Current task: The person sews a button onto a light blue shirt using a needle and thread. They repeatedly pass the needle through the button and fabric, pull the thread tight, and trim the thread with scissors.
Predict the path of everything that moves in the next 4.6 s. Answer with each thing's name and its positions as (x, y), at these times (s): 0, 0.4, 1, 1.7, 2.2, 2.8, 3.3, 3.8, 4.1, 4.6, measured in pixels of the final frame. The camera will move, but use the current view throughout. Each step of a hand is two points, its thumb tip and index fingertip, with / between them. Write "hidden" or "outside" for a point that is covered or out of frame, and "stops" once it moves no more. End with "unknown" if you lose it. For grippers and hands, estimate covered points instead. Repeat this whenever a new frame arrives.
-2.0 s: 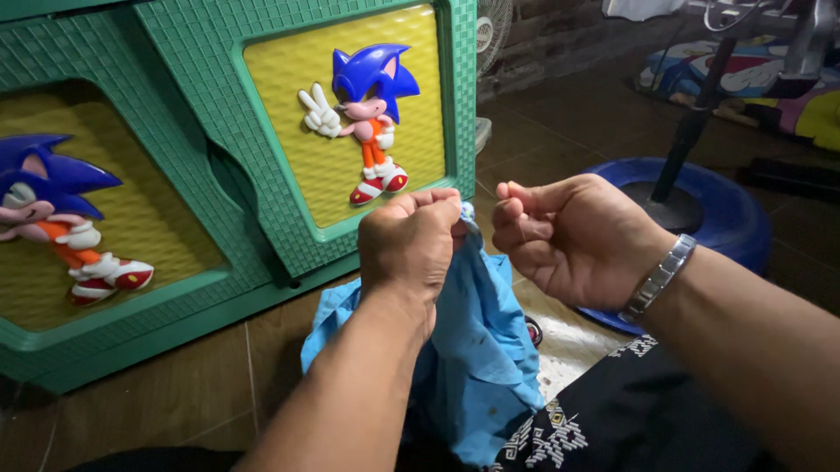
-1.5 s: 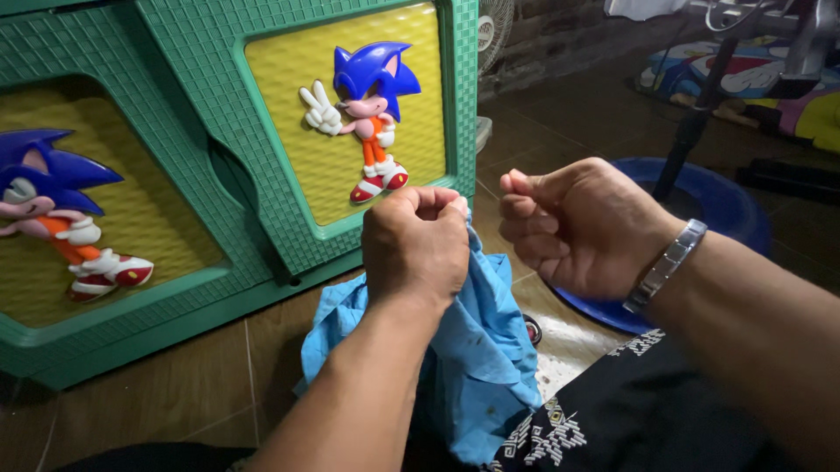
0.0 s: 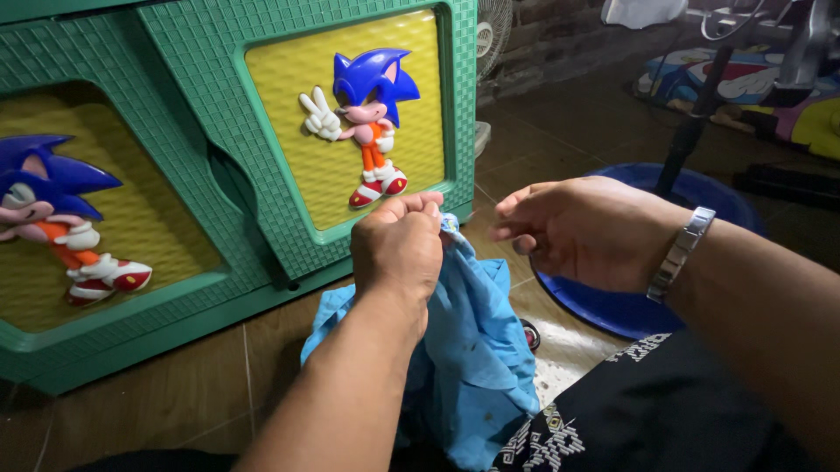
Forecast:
left hand: (434, 205)/(443, 200) (433, 206)/(442, 200) (435, 206)/(444, 201) (444, 205)/(451, 199) (449, 205)/(456, 201) (453, 203)/(457, 197) stops
right hand: (507, 203)/(505, 214) (538, 256)/(493, 214) (522, 227)/(517, 187) (497, 213)/(493, 213) (481, 235)/(481, 226) (473, 231)/(482, 237) (474, 228)/(481, 235) (476, 227)/(481, 234) (479, 228)/(484, 228) (482, 223)/(490, 215)

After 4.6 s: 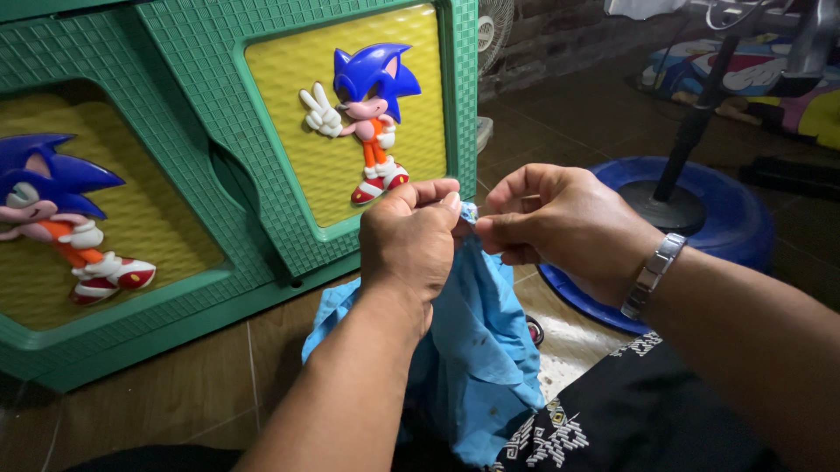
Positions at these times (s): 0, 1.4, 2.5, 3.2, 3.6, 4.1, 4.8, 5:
right hand: (484, 218)/(492, 209) (489, 221)/(496, 205) (490, 226)/(496, 207) (492, 218)/(494, 201) (488, 220)/(493, 202) (491, 212)/(496, 196) (491, 210)/(503, 197) (490, 212)/(507, 199)

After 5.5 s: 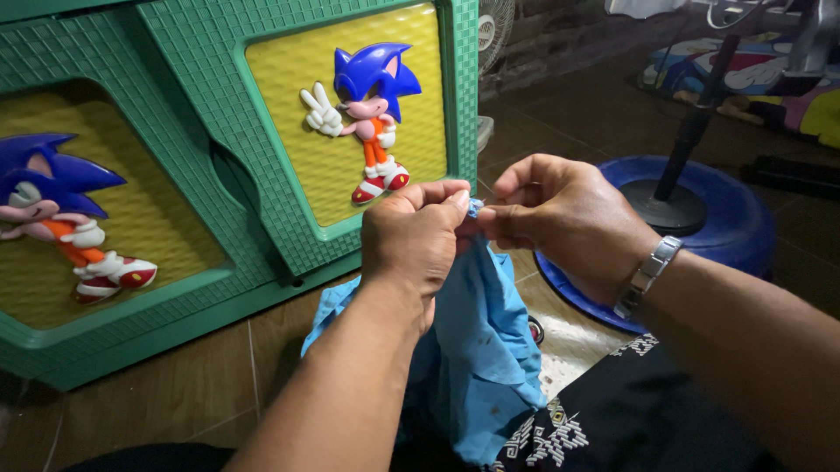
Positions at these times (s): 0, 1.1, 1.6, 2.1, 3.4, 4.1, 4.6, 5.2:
left hand: (465, 192)/(471, 187) (459, 191)/(466, 189) (459, 183)/(465, 189) (440, 177)/(448, 190) (446, 181)/(457, 191) (457, 204)/(474, 193) (460, 207)/(482, 201) (480, 199)/(474, 191)
right hand: (489, 211)/(500, 199) (487, 201)/(503, 184) (489, 218)/(492, 202) (492, 218)/(498, 214) (524, 182)/(492, 140) (489, 195)/(479, 156) (484, 198)/(479, 160) (494, 203)/(488, 168)

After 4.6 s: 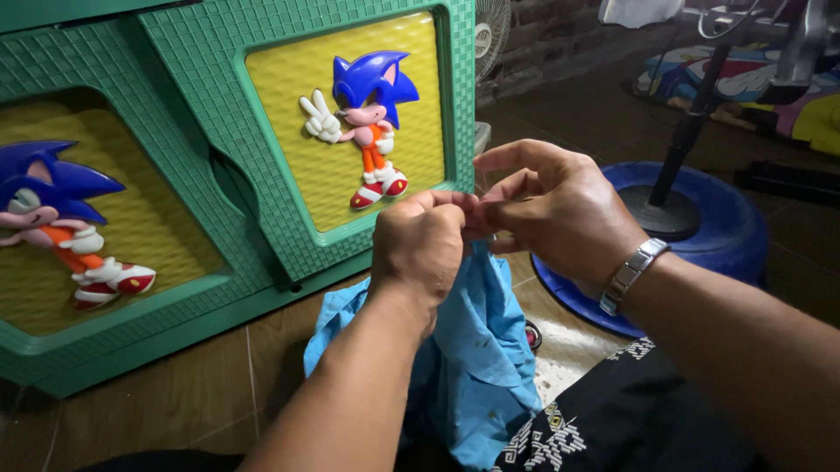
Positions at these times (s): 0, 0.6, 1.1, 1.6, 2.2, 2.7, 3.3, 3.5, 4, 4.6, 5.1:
left hand: (457, 215)/(479, 208) (477, 206)/(471, 198) (456, 214)/(453, 196) (435, 219)/(438, 199) (437, 206)/(439, 195) (431, 207)/(434, 195) (440, 206)/(440, 197) (443, 206)/(443, 199) (456, 201)/(462, 195) (462, 212)/(465, 210) (458, 202)/(463, 200)
right hand: (480, 205)/(476, 168) (491, 211)/(484, 176) (531, 180)/(549, 163) (569, 165)/(576, 146) (479, 236)/(494, 257) (510, 212)/(506, 220) (521, 188)/(516, 196) (526, 192)/(520, 199) (517, 176)/(516, 180) (523, 160)/(519, 167) (533, 189)/(526, 187)

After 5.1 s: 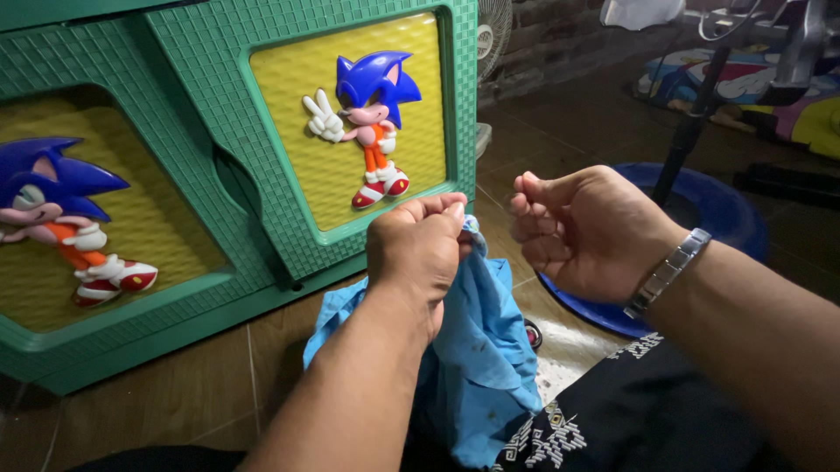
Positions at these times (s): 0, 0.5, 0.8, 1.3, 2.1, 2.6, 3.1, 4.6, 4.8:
light blue shirt: (466, 346) (468, 347) (466, 350) (466, 349) (462, 352) (459, 351) (457, 352) (437, 320) (437, 317)
left hand: (462, 202)/(467, 200) (479, 208)/(473, 208) (462, 216)/(460, 213) (461, 217)/(457, 215) (493, 231)/(483, 217) (472, 233)/(467, 231) (457, 221)/(450, 222) (448, 251)/(450, 238) (450, 242)/(447, 235)
right hand: (537, 190)/(530, 187) (529, 183)/(522, 174) (526, 204)/(521, 193) (515, 195)/(514, 193) (517, 174)/(507, 177) (515, 162)/(506, 176) (524, 234)/(507, 236) (537, 268)/(524, 259) (534, 267)/(535, 253)

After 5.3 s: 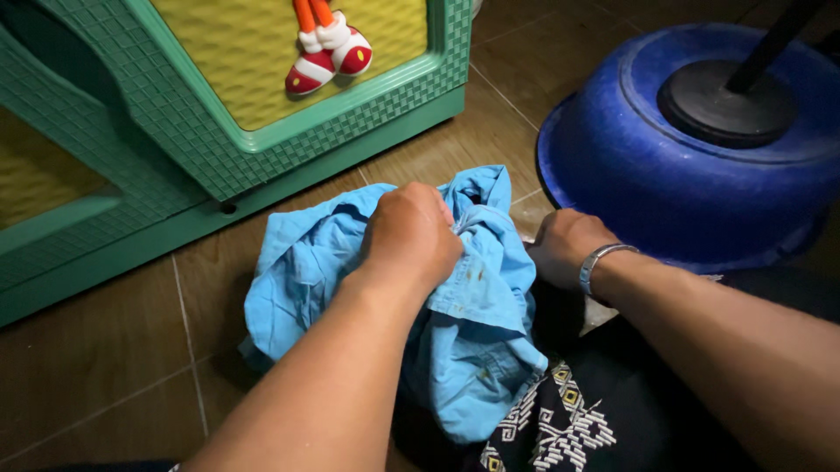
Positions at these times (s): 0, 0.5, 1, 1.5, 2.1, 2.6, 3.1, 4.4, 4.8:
light blue shirt: (433, 302) (432, 314) (433, 340) (433, 350) (436, 350) (439, 350) (437, 355) stops
black-handled scissors: hidden (532, 228) (504, 237) (486, 280) (507, 254) (495, 195) stops
left hand: (440, 234)/(444, 227) (438, 218)/(431, 228) (425, 223)/(427, 239) (427, 238)/(428, 257) (427, 241)/(421, 259) (452, 231)/(443, 243) (471, 254)/(467, 246) (461, 277)/(485, 255) (456, 269)/(481, 239)
right hand: (516, 249)/(544, 247) (550, 204)/(565, 208) (527, 226)/(528, 216) (485, 299)/(502, 274) (503, 278)/(528, 302) (481, 245)/(495, 221) (487, 256)/(500, 237) (497, 230)/(500, 223) (517, 218)/(518, 228)

